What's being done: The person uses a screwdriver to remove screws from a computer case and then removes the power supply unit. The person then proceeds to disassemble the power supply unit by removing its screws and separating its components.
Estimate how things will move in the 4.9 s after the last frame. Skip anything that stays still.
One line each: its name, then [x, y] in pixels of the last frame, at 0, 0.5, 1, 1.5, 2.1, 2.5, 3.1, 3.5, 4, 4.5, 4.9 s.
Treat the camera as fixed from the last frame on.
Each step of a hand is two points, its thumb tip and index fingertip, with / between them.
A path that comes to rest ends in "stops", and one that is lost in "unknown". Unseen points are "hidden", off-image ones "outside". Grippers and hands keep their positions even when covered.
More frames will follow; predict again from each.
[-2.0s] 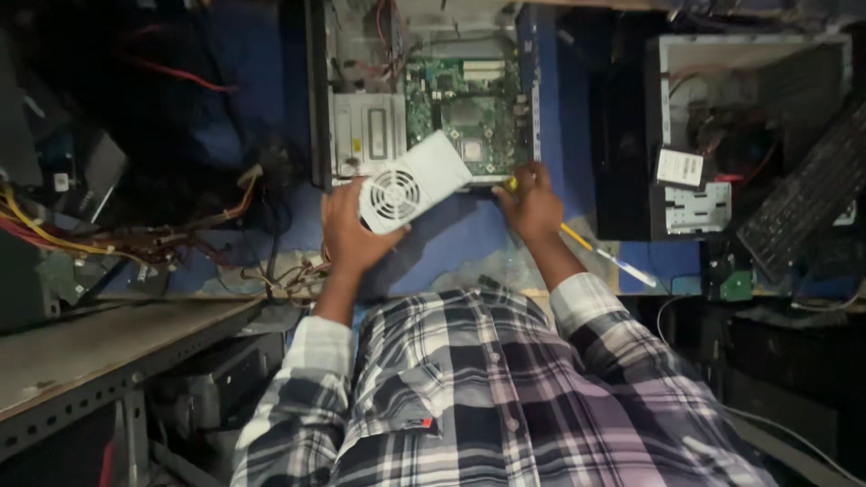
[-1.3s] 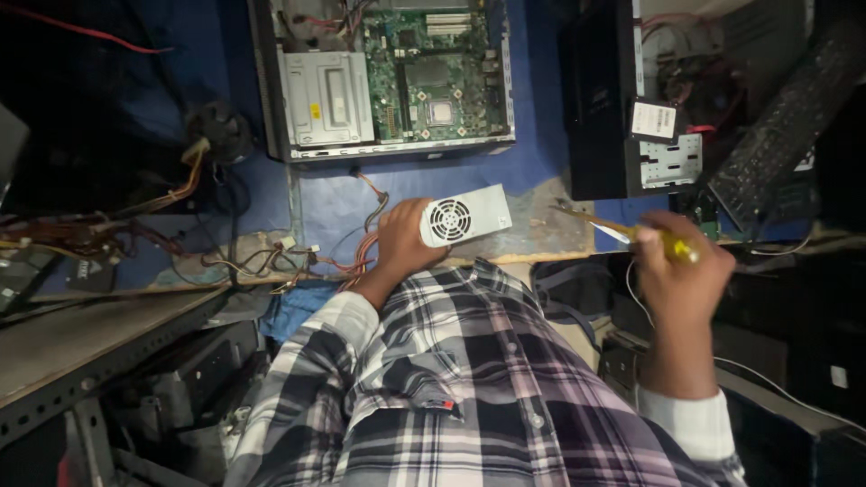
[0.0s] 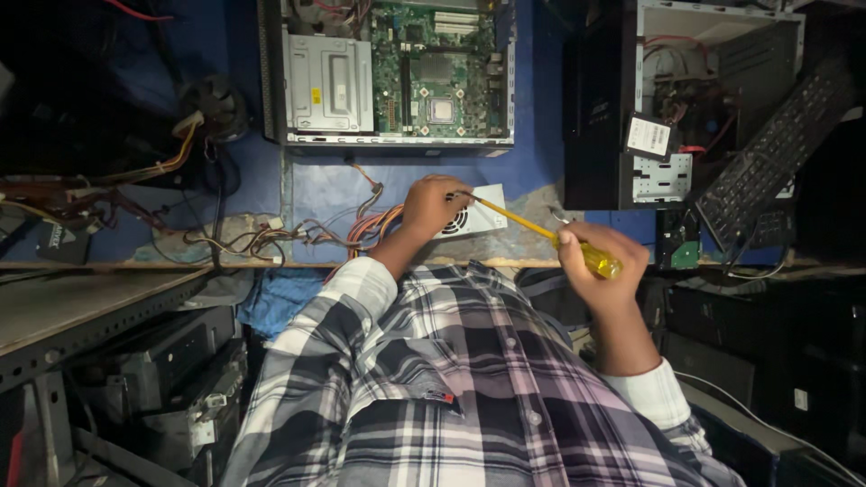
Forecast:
silver power supply unit with fan grille and cables: [468, 211] [466, 215] [469, 237] [464, 236] [474, 235] [475, 235] [476, 234] [475, 232] [475, 229] [472, 236] [466, 237]
yellow screwdriver: [555, 237] [540, 233] [520, 207] [479, 210] [472, 229] [506, 231] [495, 233] [487, 234] [477, 236] [482, 231] [485, 226]
left hand: [471, 201]/[469, 191] [459, 202]/[469, 185] [494, 209]/[493, 199] [483, 211]/[484, 198] [463, 211]/[465, 202] [467, 215]/[461, 207] [459, 218]/[464, 208] [469, 217]/[471, 197] [466, 208]/[467, 200] stops
right hand: [564, 234]/[569, 229] [535, 231]/[541, 227] [488, 213]/[499, 186] [504, 182]/[502, 220] [467, 181]/[485, 223] [488, 226]/[488, 230] [502, 195]/[532, 234] [491, 232]/[493, 231] [501, 177]/[529, 210] [506, 200]/[504, 231] [481, 192]/[485, 206]

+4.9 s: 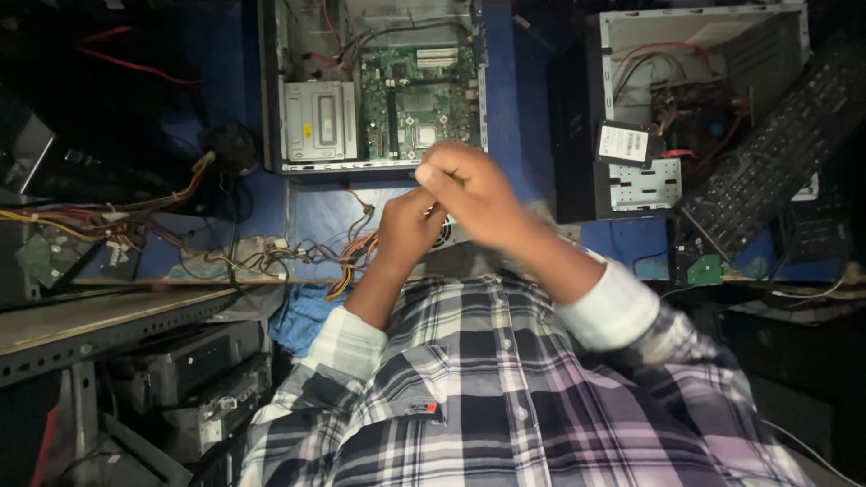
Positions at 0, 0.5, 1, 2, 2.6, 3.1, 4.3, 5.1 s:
yellow screwdriver: [443, 204] [450, 202] [443, 199] [448, 176] [451, 192] [459, 201] [442, 184] [439, 185]
right hand: [424, 165]/[441, 185] [424, 220]/[456, 221] [417, 210]/[431, 209] [428, 188]/[463, 172] [436, 212]/[438, 170] [435, 219]/[440, 182] [454, 196]/[431, 160] [441, 170]/[440, 167]

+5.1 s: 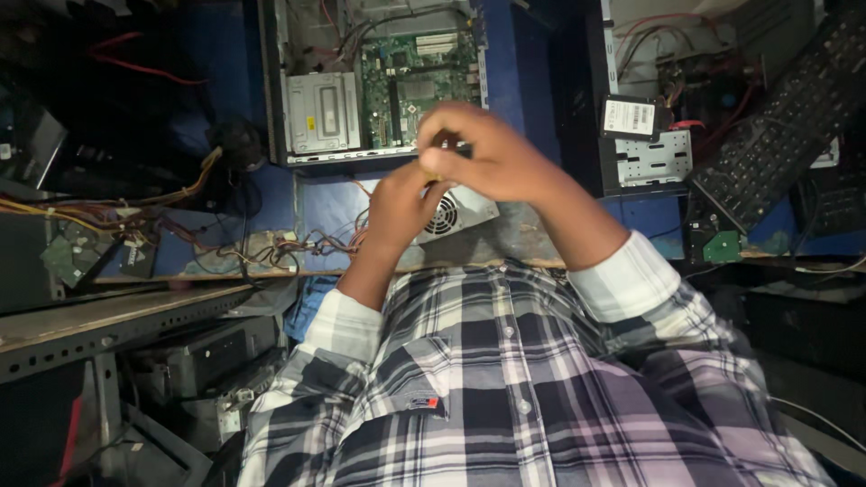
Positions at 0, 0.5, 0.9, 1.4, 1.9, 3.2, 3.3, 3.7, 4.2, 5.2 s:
yellow screwdriver: [432, 173] [372, 197] [348, 214] [354, 219] [341, 235] [411, 192] [431, 178] [450, 162] [455, 166] [455, 176]
left hand: [450, 185]/[438, 179] [409, 190]/[391, 194] [396, 201]/[380, 207] [392, 211]/[377, 212] [379, 223]/[365, 227] [426, 203]/[423, 191] [437, 195]/[434, 174] [444, 190]/[440, 174] [444, 191]/[443, 172] [448, 193]/[444, 180]
right hand: [429, 156]/[430, 154] [473, 196]/[476, 185] [457, 213]/[455, 187] [490, 200]/[489, 200] [541, 181]/[539, 177] [456, 212]/[448, 166] [444, 207]/[431, 152] [436, 175]/[428, 151] [440, 176]/[434, 152] [438, 198]/[436, 156]

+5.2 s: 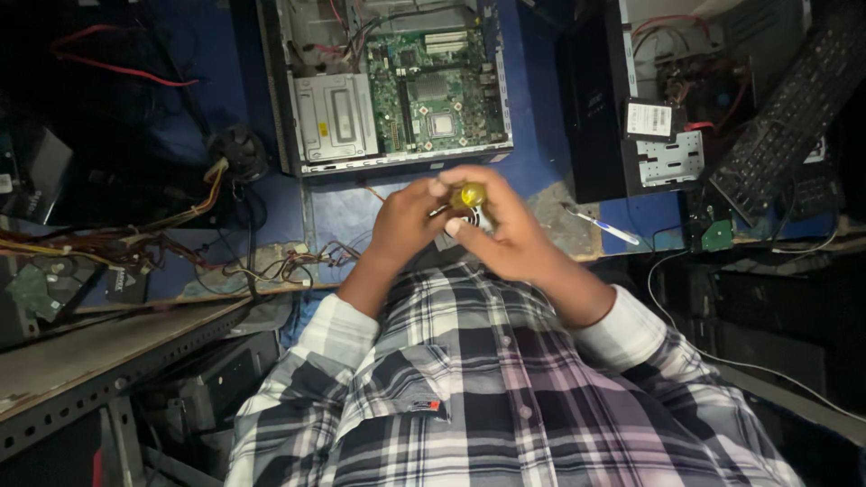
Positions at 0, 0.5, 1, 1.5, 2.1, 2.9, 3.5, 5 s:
silver power supply unit with fan grille and cables: [468, 218] [460, 225] [453, 231] [462, 224] [457, 232] [464, 218] [462, 226] [472, 214]
yellow screwdriver: [468, 198] [461, 204] [469, 197] [439, 210] [462, 192] [433, 208] [438, 209] [428, 213]
left hand: [457, 212]/[454, 198] [441, 222]/[450, 197] [446, 209]/[444, 200] [457, 206]/[446, 198] [454, 205]/[449, 188] [446, 211]/[438, 200] [454, 211]/[448, 201] [450, 216]/[434, 210]
right hand: [456, 226]/[454, 183] [435, 216]/[457, 226] [430, 198]/[450, 178] [469, 183]/[453, 195] [426, 199]/[450, 198] [421, 222]/[437, 211] [446, 172]/[456, 200] [460, 201]/[455, 185]

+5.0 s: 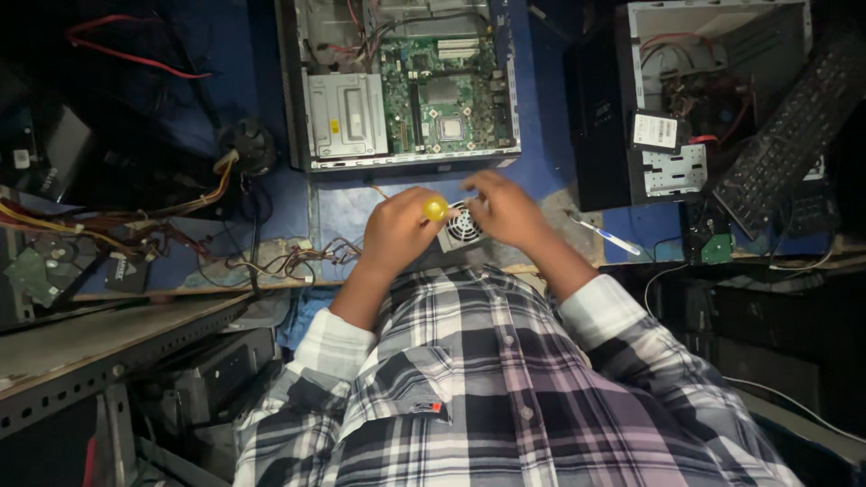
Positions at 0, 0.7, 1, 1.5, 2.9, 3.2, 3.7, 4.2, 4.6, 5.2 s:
silver power supply unit with fan grille and cables: [468, 221] [468, 221] [468, 221] [468, 221] [513, 225] [513, 230] [507, 187] [492, 191] [479, 197] [470, 206]
yellow screwdriver: [436, 211] [399, 208] [393, 208] [357, 218] [512, 190] [518, 195] [519, 203] [543, 222] [536, 216] [543, 212]
left hand: [457, 215]/[441, 208] [441, 209]/[425, 207] [437, 209]/[420, 209] [394, 212]/[389, 196] [512, 211]/[517, 195] [516, 217]/[519, 202] [516, 223]/[517, 208] [512, 237]/[513, 218] [502, 235]/[511, 214] [503, 232]/[500, 222]
right hand: [467, 202]/[462, 186] [451, 231]/[453, 205] [454, 223]/[454, 219] [562, 187]/[559, 183] [522, 204]/[518, 174] [530, 211]/[525, 184] [532, 218]/[529, 190] [520, 252]/[528, 208] [516, 211]/[518, 224] [529, 217]/[529, 208]

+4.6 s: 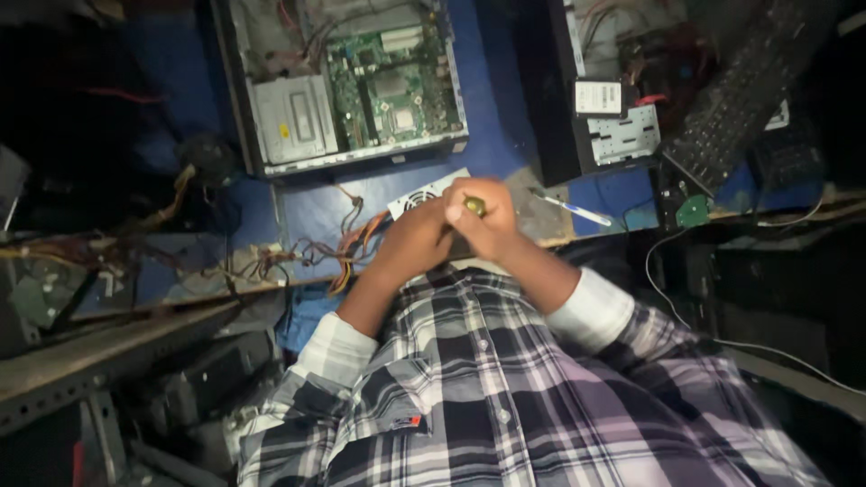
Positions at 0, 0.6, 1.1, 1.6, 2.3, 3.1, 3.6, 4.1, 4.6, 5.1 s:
yellow screwdriver: [472, 208] [470, 204] [469, 224] [468, 242] hidden hidden [449, 241] [472, 240] [475, 235] [479, 230]
left hand: [455, 230]/[461, 208] [457, 226]/[453, 217] [458, 239]/[456, 219] [457, 238]/[458, 226] [451, 231]/[455, 222] [460, 226]/[461, 214] [462, 228]/[460, 214] [458, 229]/[455, 216] [454, 239]/[456, 220] [461, 238]/[465, 216]
right hand: [448, 206]/[459, 218] [456, 211]/[457, 201] [450, 238]/[485, 244] [439, 241]/[451, 247] [435, 204]/[443, 219] [457, 191]/[462, 223] [484, 209]/[495, 232] [447, 240]/[464, 223] [454, 247]/[482, 243] [447, 247]/[470, 221]

